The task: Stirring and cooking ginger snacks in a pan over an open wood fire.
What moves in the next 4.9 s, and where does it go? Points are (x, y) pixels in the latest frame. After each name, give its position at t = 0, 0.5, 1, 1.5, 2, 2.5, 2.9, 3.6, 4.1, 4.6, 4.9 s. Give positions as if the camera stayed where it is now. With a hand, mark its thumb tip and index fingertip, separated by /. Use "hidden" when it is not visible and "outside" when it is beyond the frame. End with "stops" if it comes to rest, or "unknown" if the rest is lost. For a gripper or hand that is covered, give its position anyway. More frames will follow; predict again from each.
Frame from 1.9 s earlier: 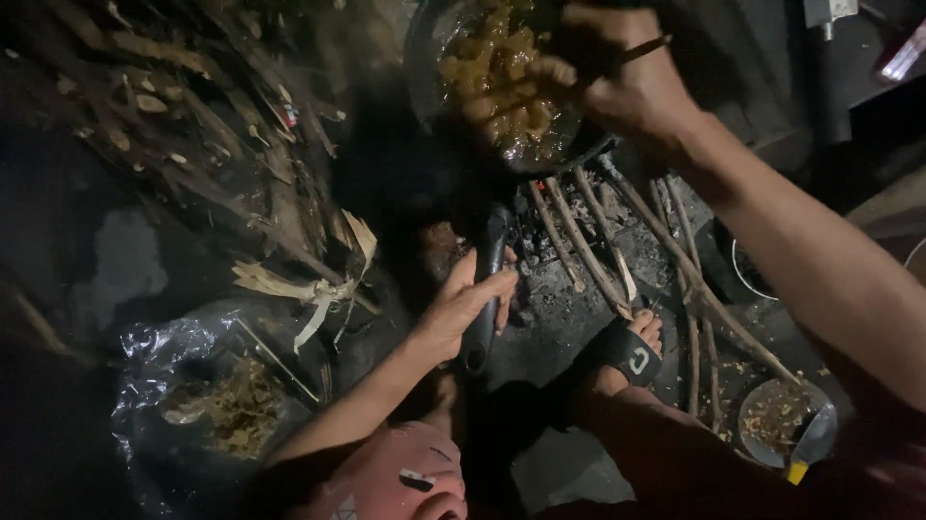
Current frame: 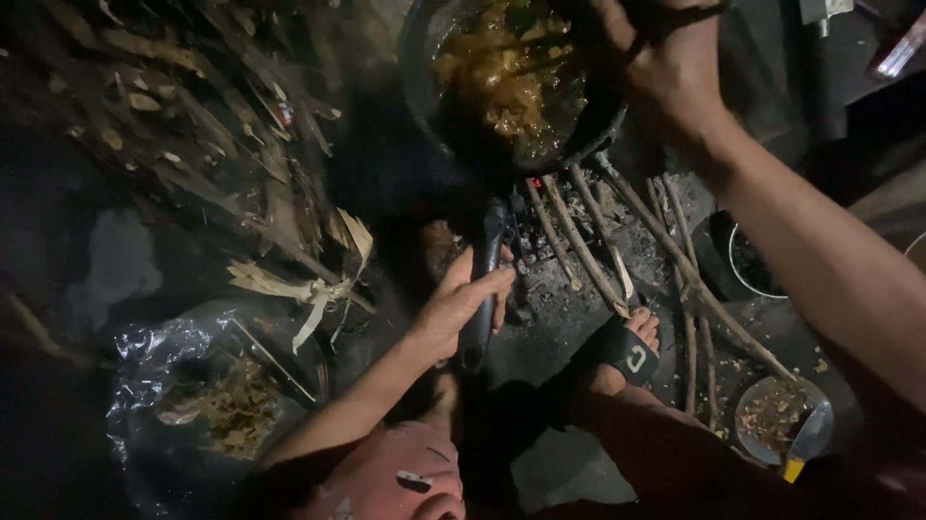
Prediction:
pair of dark wooden chopsticks: hidden hidden hidden (636, 23) (649, 25) (565, 106) (635, 57) (607, 50) (587, 45) (604, 23) (560, 56)
golden ginger slices: hidden (504, 67) (510, 64) (516, 62) (513, 74) (502, 82) (512, 77) (515, 62) (514, 71) (525, 74) (521, 77)
left hand: (512, 269)/(514, 261) (512, 272)/(514, 263) (512, 272)/(515, 264) (511, 273)/(514, 265) (478, 242)/(465, 229) (469, 181)/(458, 151) (479, 207)/(479, 190) (489, 235)/(491, 222) (496, 246)/(493, 228) (494, 253)/(494, 233) (494, 256)/(486, 232)

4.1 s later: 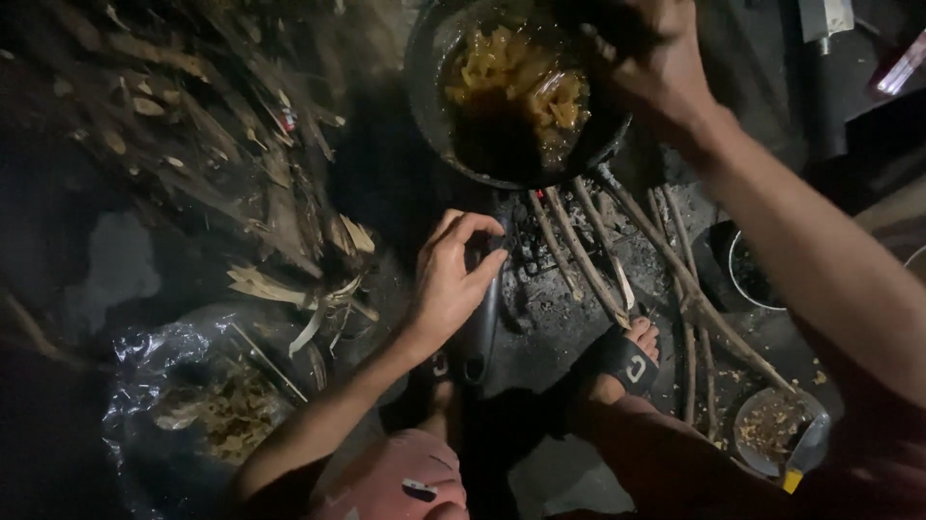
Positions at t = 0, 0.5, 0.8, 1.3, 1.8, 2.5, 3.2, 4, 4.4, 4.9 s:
pair of dark wooden chopsticks: (593, 55) (609, 34) (567, 65) (626, 39) (600, 102) (617, 119) (607, 136) (607, 74) (643, 51) (617, 65)
golden ginger slices: (521, 79) (530, 82) (527, 86) (530, 87) (505, 106) (500, 106) (497, 104) (509, 93) (510, 83) (506, 103)
left hand: (501, 253)/(498, 235) (499, 260)/(499, 240) (498, 263)/(491, 239) (499, 262)/(477, 241) (519, 300)/(509, 278) (520, 300)/(513, 293) stops
right hand: (620, 44)/(612, 25) (649, 41)/outside (562, 34)/(571, 19) (620, 58)/(619, 7) (564, 100)/(566, 70) (584, 92)/(614, 118) (634, 98)/(622, 110) (638, 85)/(631, 11) (673, 53)/(633, 23) (603, 63)/(618, 8)

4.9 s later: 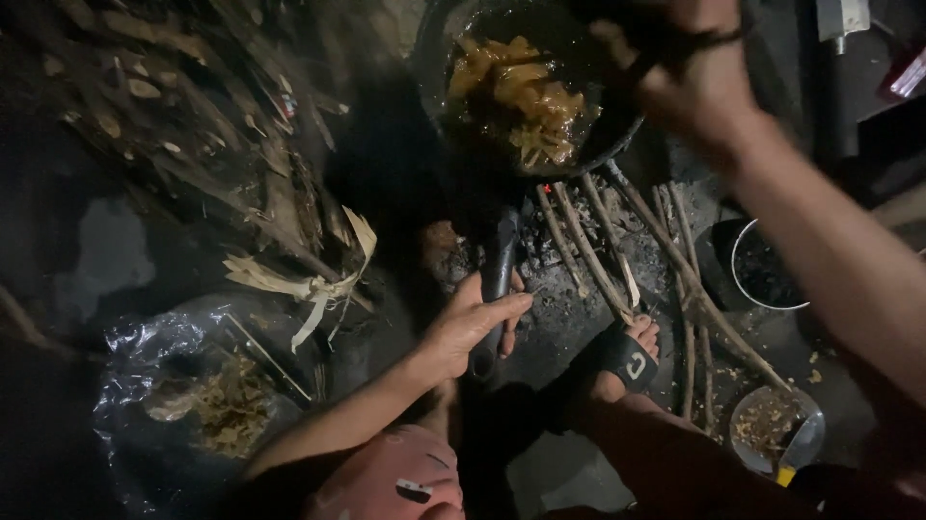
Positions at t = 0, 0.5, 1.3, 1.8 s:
pair of dark wooden chopsticks: (637, 58) (627, 64) (611, 74) (671, 38)
golden ginger slices: (521, 94) (556, 73) (521, 93) (528, 70)
right hand: (622, 55)/outside outside (612, 77)/(622, 36) (720, 40)/(721, 15)

